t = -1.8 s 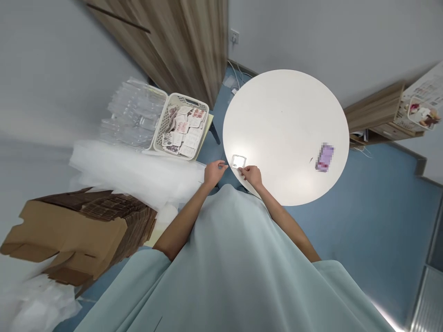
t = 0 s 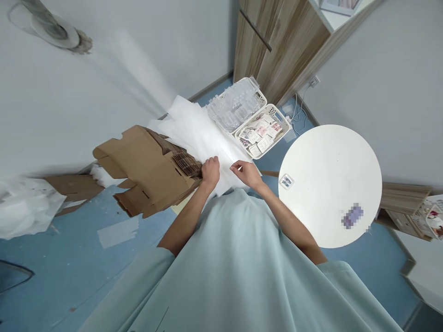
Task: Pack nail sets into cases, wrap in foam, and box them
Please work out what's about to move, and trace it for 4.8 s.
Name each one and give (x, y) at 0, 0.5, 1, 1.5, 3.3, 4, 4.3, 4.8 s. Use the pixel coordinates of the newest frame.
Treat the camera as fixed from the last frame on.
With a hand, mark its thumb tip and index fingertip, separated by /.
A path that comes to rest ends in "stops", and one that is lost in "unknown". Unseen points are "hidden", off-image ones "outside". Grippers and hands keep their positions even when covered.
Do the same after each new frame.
white foam wrap sheet: (210, 144) (213, 145) (268, 166) (310, 200) (329, 218) (325, 208) (324, 204) (323, 200)
left hand: (215, 165)/(218, 162) (227, 168)/(232, 165) (272, 184)/(272, 176) (316, 202)/(310, 198) (347, 216)/(339, 214) (349, 204)/(332, 207) (346, 200)/(330, 206) (330, 194)/(322, 192)
right hand: (232, 168)/(231, 170) (232, 156)/(233, 159) (287, 163)/(281, 172) (341, 205)/(328, 210) (362, 217)/(346, 213) (347, 210)/(335, 206) (338, 207)/(332, 203) (341, 209)/(340, 209)

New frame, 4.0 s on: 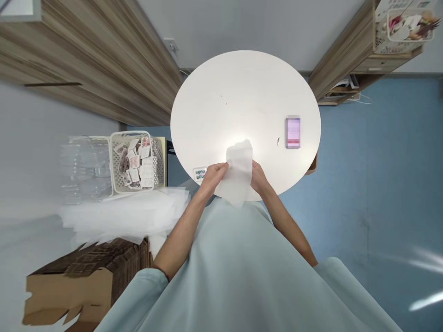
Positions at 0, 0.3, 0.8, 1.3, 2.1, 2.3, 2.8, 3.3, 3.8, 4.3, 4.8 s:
small clear case of press-on nails: (200, 174) (200, 174) (200, 174) (200, 174) (200, 174) (200, 174) (200, 174) (202, 173) (238, 172) (244, 175) (243, 176)
white foam wrap sheet: (237, 172) (232, 169) (231, 164) (241, 156) (240, 156) (241, 158) (243, 157) (246, 154) (247, 153) (249, 154) (244, 154)
left hand: (229, 159)/(231, 170) (223, 158)/(231, 170) (217, 161)/(215, 164) (223, 169)/(220, 165) (225, 174)/(223, 170) (225, 173)/(224, 169) (224, 174)/(223, 170) (206, 180)/(206, 167) (239, 180)/(241, 167) (240, 183)/(245, 168) (241, 183)/(243, 169)
right hand: (242, 160)/(238, 163) (231, 167)/(232, 164) (245, 160)/(246, 161) (258, 160)/(257, 160) (255, 150)/(260, 150) (258, 163)/(263, 163) (265, 171)/(267, 171) (267, 170)/(272, 171) (269, 177)/(271, 176) (268, 180)/(270, 181) (252, 183)/(252, 186)

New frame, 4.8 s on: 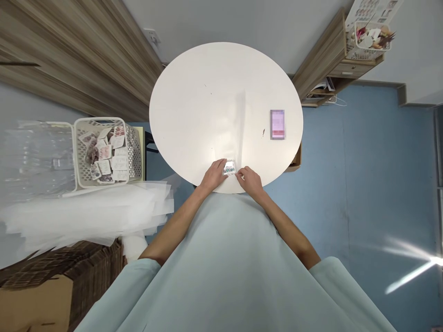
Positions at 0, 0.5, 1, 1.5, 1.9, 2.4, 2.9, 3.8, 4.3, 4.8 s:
white foam wrap sheet: (229, 143) (224, 143) (223, 144) (223, 145) (225, 149) (225, 152) (223, 150) (226, 145) (227, 157) (226, 151)
left hand: (227, 175)/(229, 160) (222, 166)/(220, 166) (218, 167)/(218, 168) (221, 168)/(223, 161) (231, 184)/(233, 170) (227, 183)/(232, 172) (225, 173)/(223, 167) (223, 163)/(229, 152) (231, 179)/(227, 165) (223, 162)/(219, 167)
right hand: (237, 173)/(238, 177) (224, 178)/(225, 179) (233, 171)/(234, 172) (231, 170)/(234, 174) (232, 172)/(238, 178) (242, 180)/(233, 171) (234, 168)/(232, 164) (231, 166)/(229, 156) (233, 178)/(231, 168) (232, 159)/(235, 164)

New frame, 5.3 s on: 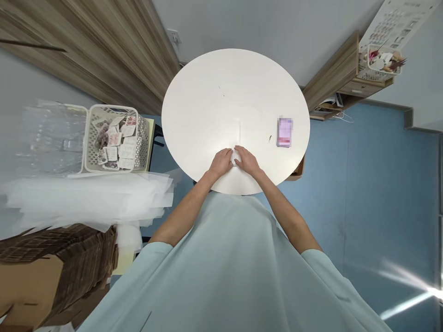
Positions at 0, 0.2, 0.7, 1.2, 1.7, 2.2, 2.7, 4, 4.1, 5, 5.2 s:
white foam wrap sheet: (233, 148) (233, 149) (231, 159) (230, 154) (230, 153) (230, 164) (231, 163) (199, 166) stops
left hand: (230, 162)/(234, 151) (229, 161)/(234, 152) (229, 176)/(231, 162) (228, 165)/(226, 165) (226, 158)/(224, 148) (230, 176)/(232, 163) (230, 168)/(228, 165) (195, 172)/(192, 164) (191, 172)/(190, 164) (61, 246)/(59, 233) (34, 286)/(31, 279)
right hand: (234, 159)/(233, 148) (234, 166)/(232, 151) (233, 177)/(232, 163) (236, 162)/(236, 163) (236, 155)/(237, 147) (234, 176)/(231, 165) (234, 168)/(233, 163) (203, 178)/(203, 171) (199, 179)/(200, 172) (108, 222)/(114, 209) (55, 262)/(58, 251)

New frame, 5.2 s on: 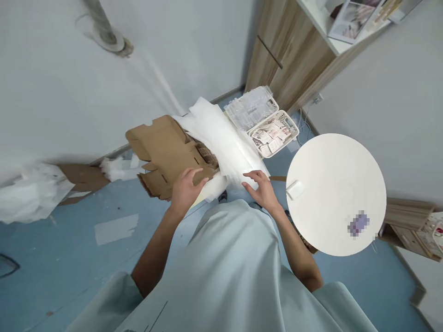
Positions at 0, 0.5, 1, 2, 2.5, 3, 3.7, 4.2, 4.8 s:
brown cardboard mailer box: (166, 155) (168, 155) (168, 155) (341, 171) (330, 204) (319, 203) stops
left hand: (209, 178)/(207, 171) (191, 175)/(196, 177) (192, 178)/(200, 174) (337, 201)/(367, 207) (321, 220)/(330, 225) (307, 216)/(314, 214) (306, 207)/(308, 210) unknown
right hand: (245, 182)/(242, 175) (210, 184)/(206, 176) (205, 188)/(205, 182) (373, 204)/(359, 208) (349, 231)/(336, 230) (336, 229)/(336, 227) (321, 214)/(339, 207) (316, 220)/(334, 209) (315, 220)/(333, 209)

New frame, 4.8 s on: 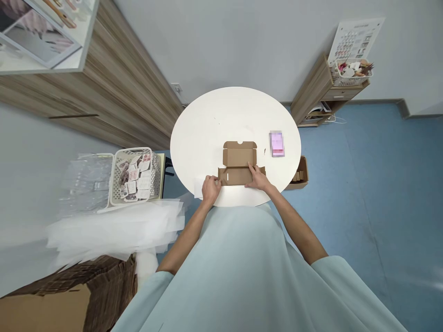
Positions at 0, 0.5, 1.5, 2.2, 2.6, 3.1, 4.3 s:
left hand: (219, 181)/(217, 178) (229, 180)/(227, 179) (227, 182)/(228, 181) (227, 182)/(229, 169) (229, 185)/(230, 168) (229, 185)/(231, 169) (205, 191)/(199, 186)
right hand: (245, 187)/(247, 162) (246, 189)/(247, 162) (260, 178)/(259, 179) (254, 172)/(256, 178) (253, 176)/(255, 178) stops

